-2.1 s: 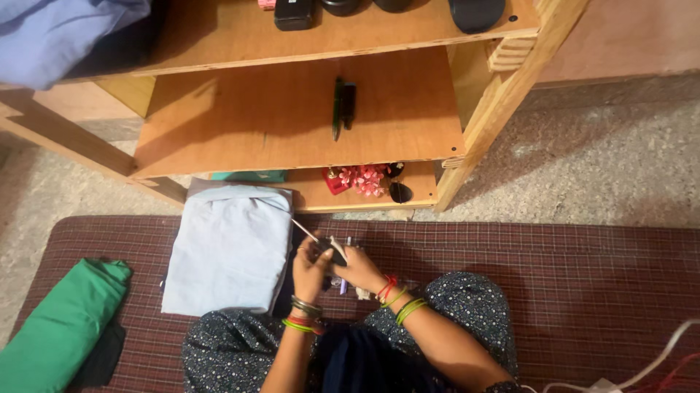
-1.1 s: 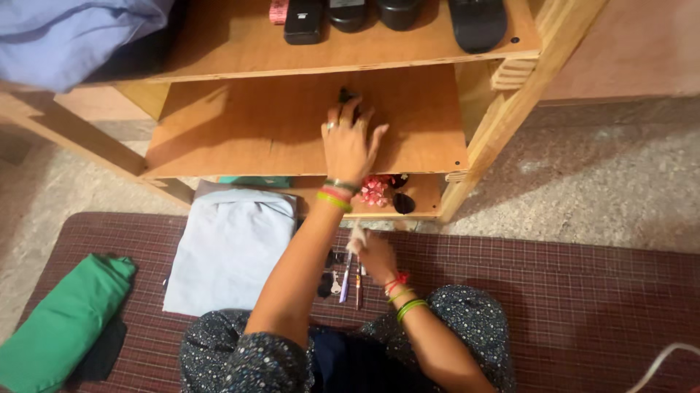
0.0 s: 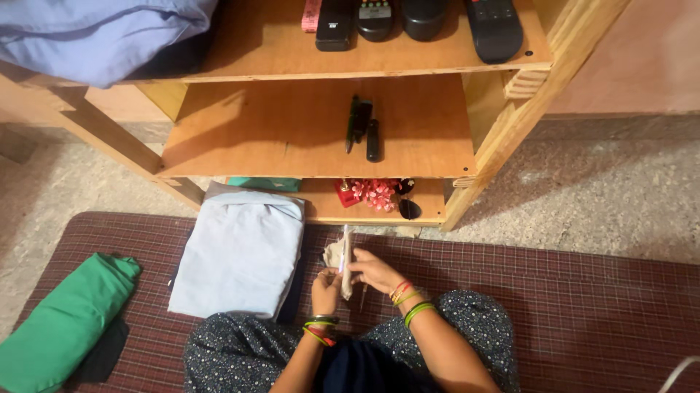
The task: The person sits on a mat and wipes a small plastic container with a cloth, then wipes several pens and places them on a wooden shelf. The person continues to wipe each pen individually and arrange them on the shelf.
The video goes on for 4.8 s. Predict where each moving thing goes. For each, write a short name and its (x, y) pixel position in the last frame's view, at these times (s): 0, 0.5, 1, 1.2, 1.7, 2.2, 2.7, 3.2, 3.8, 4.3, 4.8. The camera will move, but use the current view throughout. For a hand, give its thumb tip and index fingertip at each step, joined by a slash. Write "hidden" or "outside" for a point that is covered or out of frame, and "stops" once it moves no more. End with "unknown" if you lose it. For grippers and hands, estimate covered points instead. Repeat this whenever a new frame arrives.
beige wiping cloth: (341, 260) (352, 245) (359, 239) (348, 247) (373, 230) (340, 274) (349, 244) (355, 234) (363, 230) (363, 247) (361, 241)
lavender pen: (343, 258) (348, 271) (348, 265) (345, 259) (338, 245) (323, 253) (334, 258) (337, 257) (370, 200) (384, 126) (381, 128)
left hand: (341, 274)/(341, 273) (352, 273)/(350, 273) (344, 275)/(340, 269) (340, 273)/(336, 263) (327, 263)/(324, 259) (321, 262)/(307, 239) (321, 263)/(317, 258) (328, 265)/(324, 267) (366, 242)/(363, 234) (405, 149)/(392, 147) (399, 139)/(382, 108)
right hand: (349, 264)/(341, 253) (358, 250)/(353, 247) (359, 245)/(356, 240) (350, 252)/(347, 247) (372, 235)/(368, 229) (338, 271)/(331, 273) (358, 239)/(353, 240) (359, 239)/(355, 232) (361, 240)/(354, 243) stops

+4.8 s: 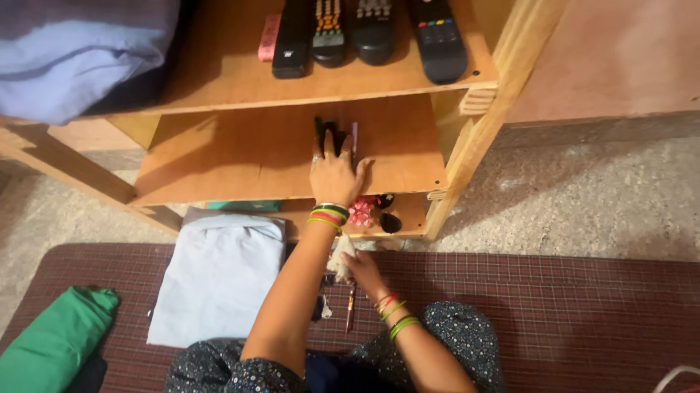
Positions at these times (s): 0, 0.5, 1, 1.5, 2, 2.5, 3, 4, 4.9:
beige wiping cloth: (342, 258) (352, 250) (358, 263) (351, 282) (353, 268) (353, 261) (353, 263) (327, 286) (326, 302)
maroon and gold pen: (351, 306) (351, 306) (351, 306) (321, 292) (333, 306) (328, 298) (329, 303) (325, 279) (289, 292)
left hand: (369, 157)/(351, 128) (354, 166)/(348, 143) (353, 318)/(346, 301) (340, 305)/(337, 296) (341, 313)/(339, 309) (337, 307)/(322, 303) (329, 306)/(323, 303) (317, 299)/(309, 295) (297, 283)/(297, 275)
right hand: (343, 254)/(339, 260) (354, 247)/(350, 251) (356, 265)/(363, 261) (357, 283)/(355, 277) (355, 272)/(351, 269) (353, 268)/(350, 265) (353, 269)/(351, 263) (326, 292)/(323, 288) (322, 307)/(325, 302)

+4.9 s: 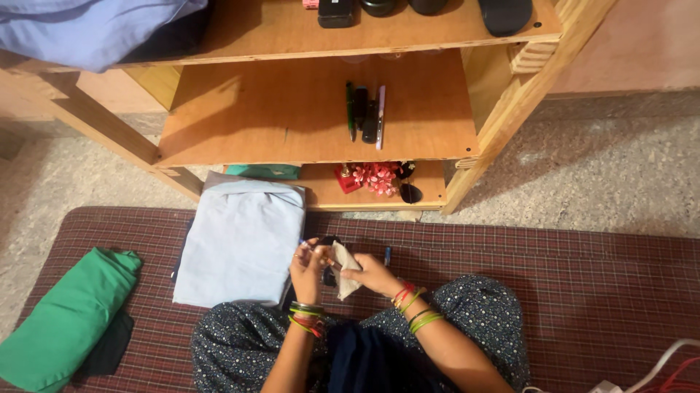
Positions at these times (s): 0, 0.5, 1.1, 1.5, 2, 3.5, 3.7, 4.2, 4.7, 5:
beige wiping cloth: (346, 270) (344, 270) (344, 262) (349, 260) (350, 258) (382, 233) stops
lavender pen: (381, 117) (381, 117) (381, 117) (381, 117) (381, 117) (381, 117) (397, 108) (384, 104) (392, 110) (392, 110)
maroon and gold pen: (319, 255) (317, 250) (319, 188) (360, 111) (357, 101) hidden hidden hidden (368, 117) (368, 117)
left hand: (318, 250)/(318, 243) (317, 245)/(315, 234) (332, 219)/(320, 201) (367, 125)/(357, 113) (372, 119)/(359, 105) (417, 156)/(413, 120) (426, 154)/(406, 122) (414, 140)/(390, 107) (385, 119)/(370, 96) (361, 103)/(355, 88)
right hand: (342, 274)/(344, 270) (340, 272)/(338, 273) (344, 266)/(346, 267) (348, 263)/(353, 264) (350, 260)/(351, 262) (380, 232)/(382, 231) (376, 236)/(377, 237) (375, 235)/(377, 237) (377, 233)/(379, 233) (378, 232)/(380, 232)

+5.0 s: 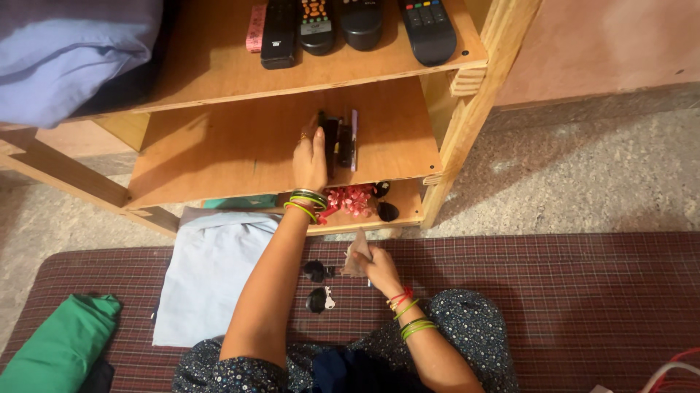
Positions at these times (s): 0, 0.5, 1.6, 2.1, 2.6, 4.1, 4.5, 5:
beige wiping cloth: (357, 254) (356, 256) (382, 243) (379, 246) (379, 258) (350, 245) (333, 246) (336, 270)
small blue and white tube: (369, 276) (369, 276) (369, 276) (369, 276) (377, 281) (358, 247) (340, 255) (321, 262)
left hand: (320, 131)/(314, 116) (376, 172)/(360, 145) (360, 180)/(349, 151) (369, 288)/(365, 266) (365, 278)/(361, 271) (346, 273)/(343, 263) (334, 267)/(332, 262) (322, 261)/(321, 260)
right hand: (355, 253)/(357, 252) (354, 254)/(357, 255) (382, 245)/(385, 242) (378, 247)/(385, 243) (381, 257)/(385, 253) (356, 247)/(350, 244) (344, 255)/(340, 248) (331, 266)/(332, 263)

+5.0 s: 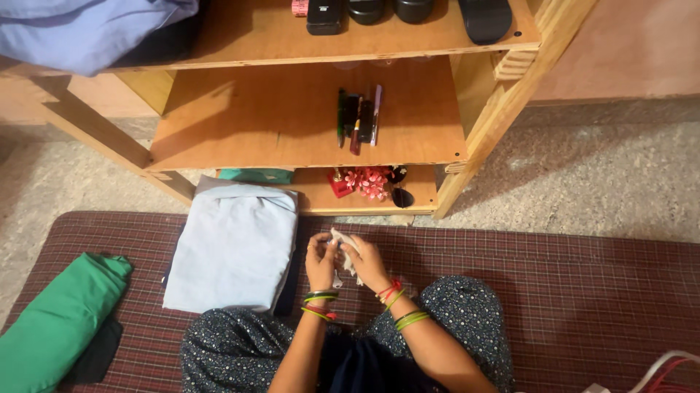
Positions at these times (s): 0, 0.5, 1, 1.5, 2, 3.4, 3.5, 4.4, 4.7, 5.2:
beige wiping cloth: (348, 251) (348, 256) (354, 254) (359, 251) (361, 246) (364, 250) (363, 253) (355, 263) (353, 266) (357, 269)
small blue and white tube: (331, 242) (331, 243) (339, 246) (350, 251) (349, 126) (358, 118) stops
left hand: (335, 241)/(334, 240) (333, 244)/(332, 245) (343, 247)/(338, 248) (351, 259)/(348, 253) (354, 137)/(346, 129) (335, 262)/(331, 243) (336, 260)/(334, 244) (344, 262)/(340, 248) (339, 258)/(336, 243) (338, 257)/(340, 247)
right hand: (344, 246)/(344, 244) (345, 246)/(342, 239) (350, 239)/(344, 240) (359, 235)/(353, 240) (363, 231)/(358, 236) (368, 236)/(364, 232) (366, 238)/(363, 233) (349, 252)/(345, 244) stops

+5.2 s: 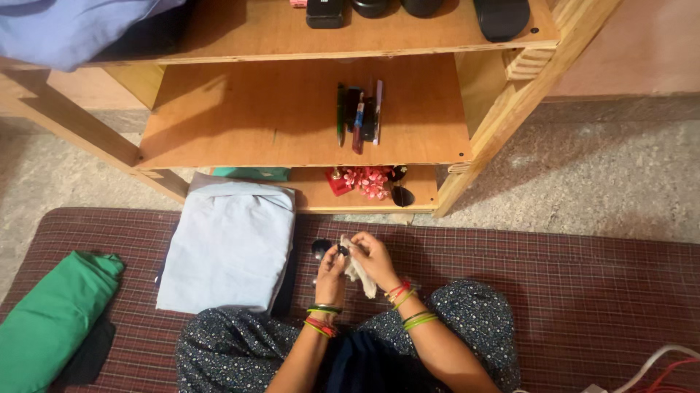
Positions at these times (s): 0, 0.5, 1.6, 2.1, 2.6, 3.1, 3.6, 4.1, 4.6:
beige wiping cloth: (358, 269) (355, 270) (365, 259) (364, 255) (364, 258) (364, 261) (365, 260) (367, 256) (360, 286)
small black clip: (342, 251) (342, 250) (346, 146) (350, 137) stops
small silver key: (337, 280) (337, 280) (337, 280) (337, 280) (337, 280) (337, 280) (338, 273) (340, 266) (341, 260)
left hand: (338, 256)/(339, 246) (340, 256)/(341, 247) (345, 165)/(344, 148) (343, 181)/(331, 157) (337, 286)/(331, 268) (338, 284)/(327, 267) (342, 285)/(334, 271) (332, 292)/(332, 279) (342, 261)/(340, 261)
right hand: (349, 251)/(349, 247) (350, 249)/(351, 245) (356, 238)/(360, 240) (364, 242)/(364, 236) (362, 241)/(364, 238) (361, 243)/(362, 240) (362, 241)/(363, 239) (365, 239)/(366, 238) (343, 269)/(339, 254)

